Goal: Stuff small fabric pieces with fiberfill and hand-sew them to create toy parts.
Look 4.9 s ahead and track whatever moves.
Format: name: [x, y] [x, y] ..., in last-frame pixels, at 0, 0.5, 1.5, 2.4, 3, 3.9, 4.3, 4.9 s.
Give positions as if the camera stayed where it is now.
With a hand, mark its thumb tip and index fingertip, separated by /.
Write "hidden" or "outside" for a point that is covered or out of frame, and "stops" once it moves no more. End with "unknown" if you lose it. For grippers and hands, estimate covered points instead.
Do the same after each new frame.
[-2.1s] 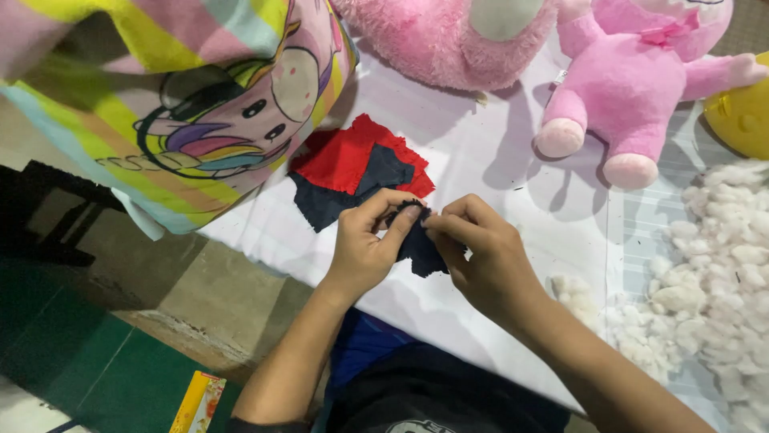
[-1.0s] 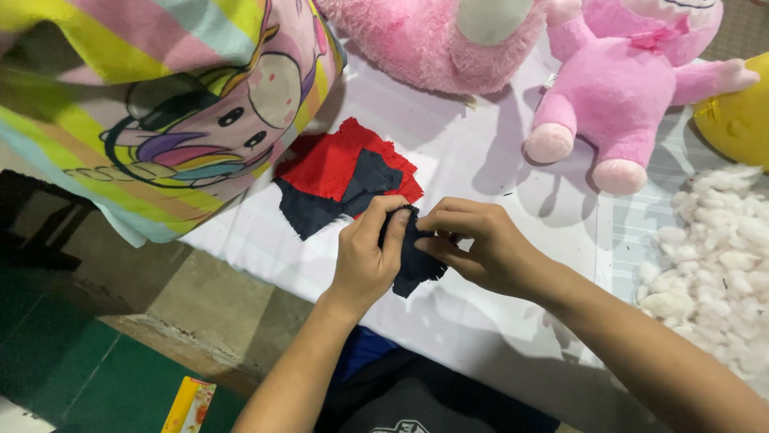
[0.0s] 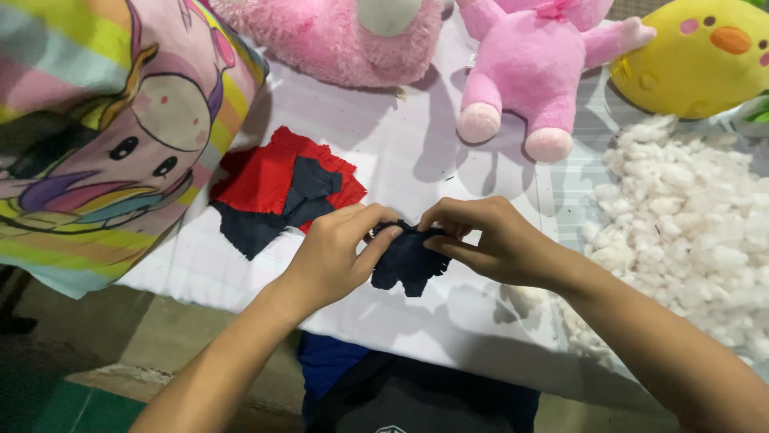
small dark navy fabric piece: [408, 259] [570, 276] [648, 342] [625, 318] [608, 345] [623, 294] [622, 303] [647, 314]
small white fiberfill clump: [524, 296] [524, 296] [553, 266] [558, 199] [548, 197] stops
left hand: [398, 230]/[401, 227] [565, 258]/[573, 242] [571, 268]/[554, 259] [565, 245]/[570, 233] [562, 267]/[559, 266] [575, 264]/[588, 257] [572, 249]/[592, 243] [568, 259]/[585, 257]
right hand: [433, 242]/[419, 231] [600, 278]/[599, 263] [662, 352]/[673, 353] [645, 321]/[642, 315] [616, 345]/[618, 334] [603, 288]/[629, 264] [604, 295]/[619, 282] [653, 299]/[660, 290]

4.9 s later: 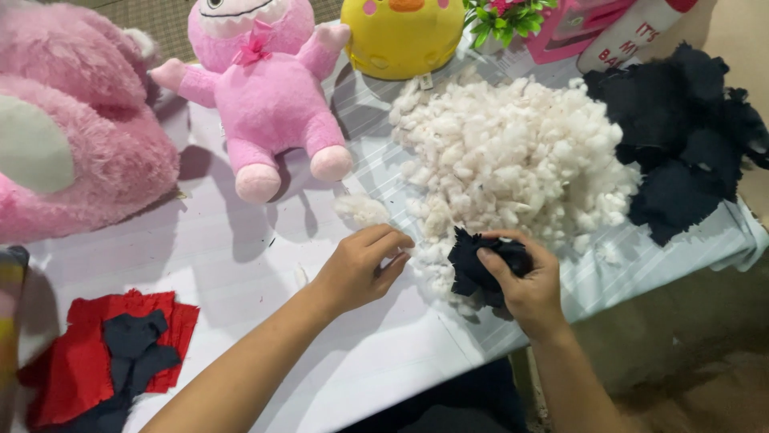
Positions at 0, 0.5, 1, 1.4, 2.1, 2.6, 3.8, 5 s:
small dark navy fabric piece: [483, 266] [493, 265] [480, 263] [485, 259] [490, 262] [487, 258] [487, 267] [480, 289]
tiny white fiberfill tuft: [411, 253] [430, 246] [444, 233] [443, 226] [467, 230] [464, 216] [462, 217] [475, 238]
left hand: [404, 255]/[412, 248] [417, 247]/[430, 245] [440, 237]/[453, 232] [438, 233]/[450, 224] [458, 235]/[469, 226] [457, 216]/[478, 208] [443, 222]/[467, 215] [490, 272]/[471, 228]
right hand: [479, 250]/[481, 239] [495, 246]/[487, 256] [486, 237]/[478, 251] [491, 235]/[483, 239] [485, 247]/[487, 238] [482, 245]/[492, 237] [503, 236]/[506, 215] [487, 240]/[494, 236]

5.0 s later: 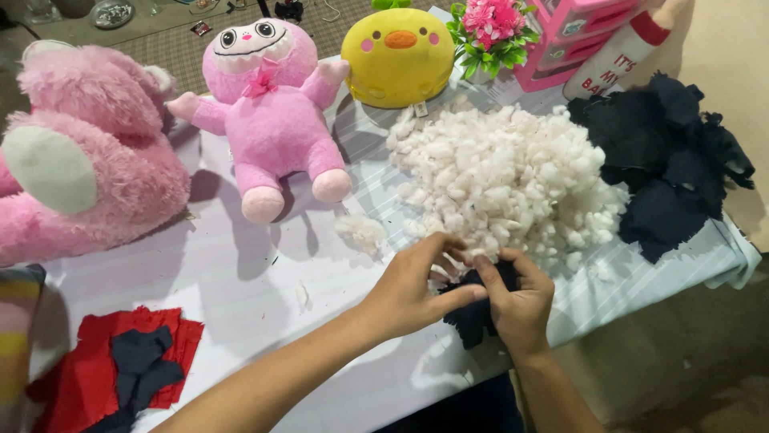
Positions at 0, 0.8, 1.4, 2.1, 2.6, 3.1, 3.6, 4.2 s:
small dark navy fabric piece: [473, 307] [405, 248] [406, 245] [402, 239] [395, 228] [394, 233] [389, 238] [381, 230]
tiny white fiberfill tuft: [466, 257] hidden hidden [410, 212] [409, 206] [400, 211] [396, 210] hidden
left hand: [481, 290]/[463, 247] [403, 236]/[402, 202] [403, 231]/[401, 227] [409, 231]/[407, 224] [396, 216]/[400, 216] [392, 214]/[398, 212] [392, 214]/[399, 215] [377, 206]/[385, 209]
right hand: [480, 259]/[486, 256] [440, 219]/[421, 212] [425, 197]/[421, 187] [411, 212]/[411, 206] [415, 209]/[412, 198] [405, 218]/[404, 212] [400, 218]/[396, 212] [401, 211]/[403, 215]

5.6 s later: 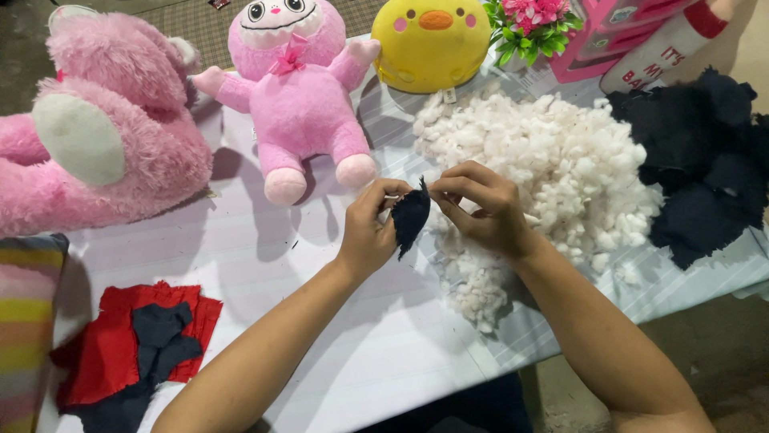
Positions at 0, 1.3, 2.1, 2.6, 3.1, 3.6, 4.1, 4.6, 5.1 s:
small dark navy fabric piece: [410, 216] [415, 216] [421, 218] [389, 252] [392, 229] [419, 193] [403, 202] [412, 203] [417, 220]
left hand: [407, 196]/[409, 191] [412, 196]/[419, 195] [420, 193]/[426, 190] [382, 236]/[388, 236] [383, 208]/[384, 185] [319, 189]/[321, 198] [422, 205]/[416, 185] [417, 207]/[417, 193] [410, 204]/[415, 197]
right hand: [435, 189]/[431, 193] [427, 205]/[426, 206] [433, 197]/[435, 191] [407, 247]/[395, 242] [402, 226]/[404, 220] [445, 184]/[442, 184] [423, 192]/[414, 194] [431, 200]/[419, 195] [426, 204]/[421, 205]

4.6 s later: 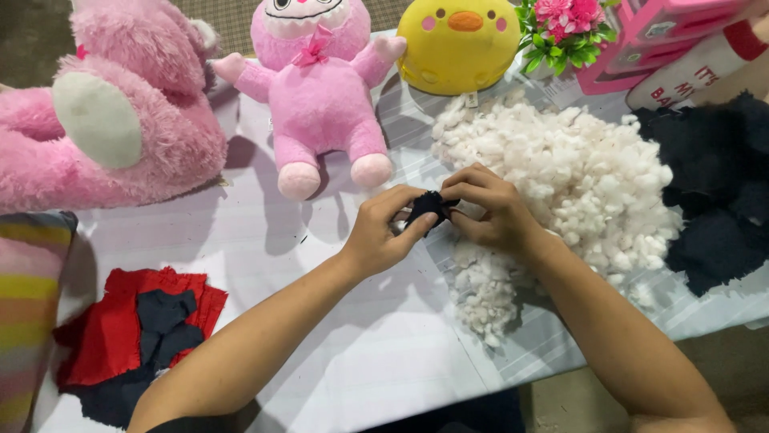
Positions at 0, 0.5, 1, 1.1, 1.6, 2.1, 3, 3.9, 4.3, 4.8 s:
small dark navy fabric piece: [428, 208] [432, 226] [425, 234] [425, 233] [428, 232] [427, 230] [434, 229] [424, 213] [423, 221] [422, 219]
left hand: [434, 212]/[434, 198] [426, 209]/[431, 202] [430, 207]/[437, 203] [430, 211]/[439, 202] [432, 213]/[441, 208] [429, 213]/[438, 214] [429, 217]/[435, 213] [417, 202]/[424, 199] [421, 207]/[430, 205] [423, 205]/[427, 205]
right hand: [447, 205]/[435, 200] [442, 210]/[437, 210] [444, 222]/[437, 224] [448, 223]/[438, 227] [447, 215]/[443, 221] [443, 220]/[441, 224] [455, 192]/[455, 180] [451, 192]/[446, 193] [438, 206]/[433, 205] [436, 214]/[435, 210]

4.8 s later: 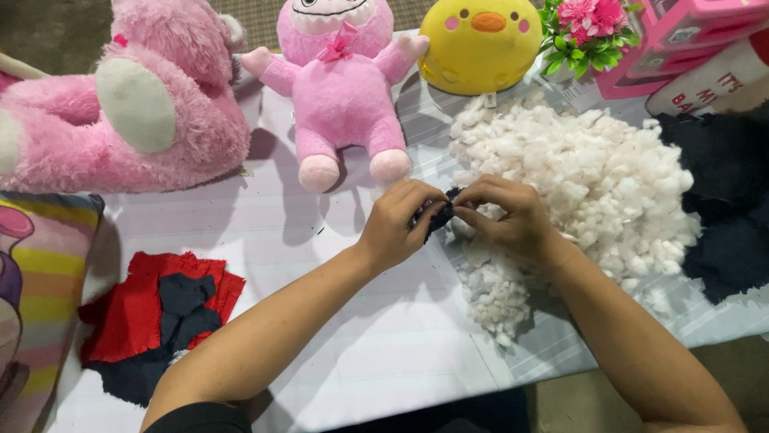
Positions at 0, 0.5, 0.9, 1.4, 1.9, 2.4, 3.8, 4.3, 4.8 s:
small dark navy fabric piece: [440, 213] [441, 216] [442, 219] [439, 220] [440, 225] [439, 223] [453, 208] [444, 206] [445, 233]
left hand: [441, 200]/[445, 199] [442, 203]/[448, 201] [444, 205]/[450, 203] [438, 204]/[446, 202] [445, 209]/[451, 208] [442, 203]/[448, 202] [441, 197]/[454, 188] [443, 199]/[447, 178] [441, 204]/[449, 198]
right hand: [453, 209]/[453, 205] [457, 201]/[459, 192] [458, 204]/[450, 189] [453, 208]/[451, 204] [460, 218]/[452, 214] [460, 221]/[446, 217] [459, 206]/[451, 196] [451, 216]/[453, 208] [478, 177]/[484, 154]

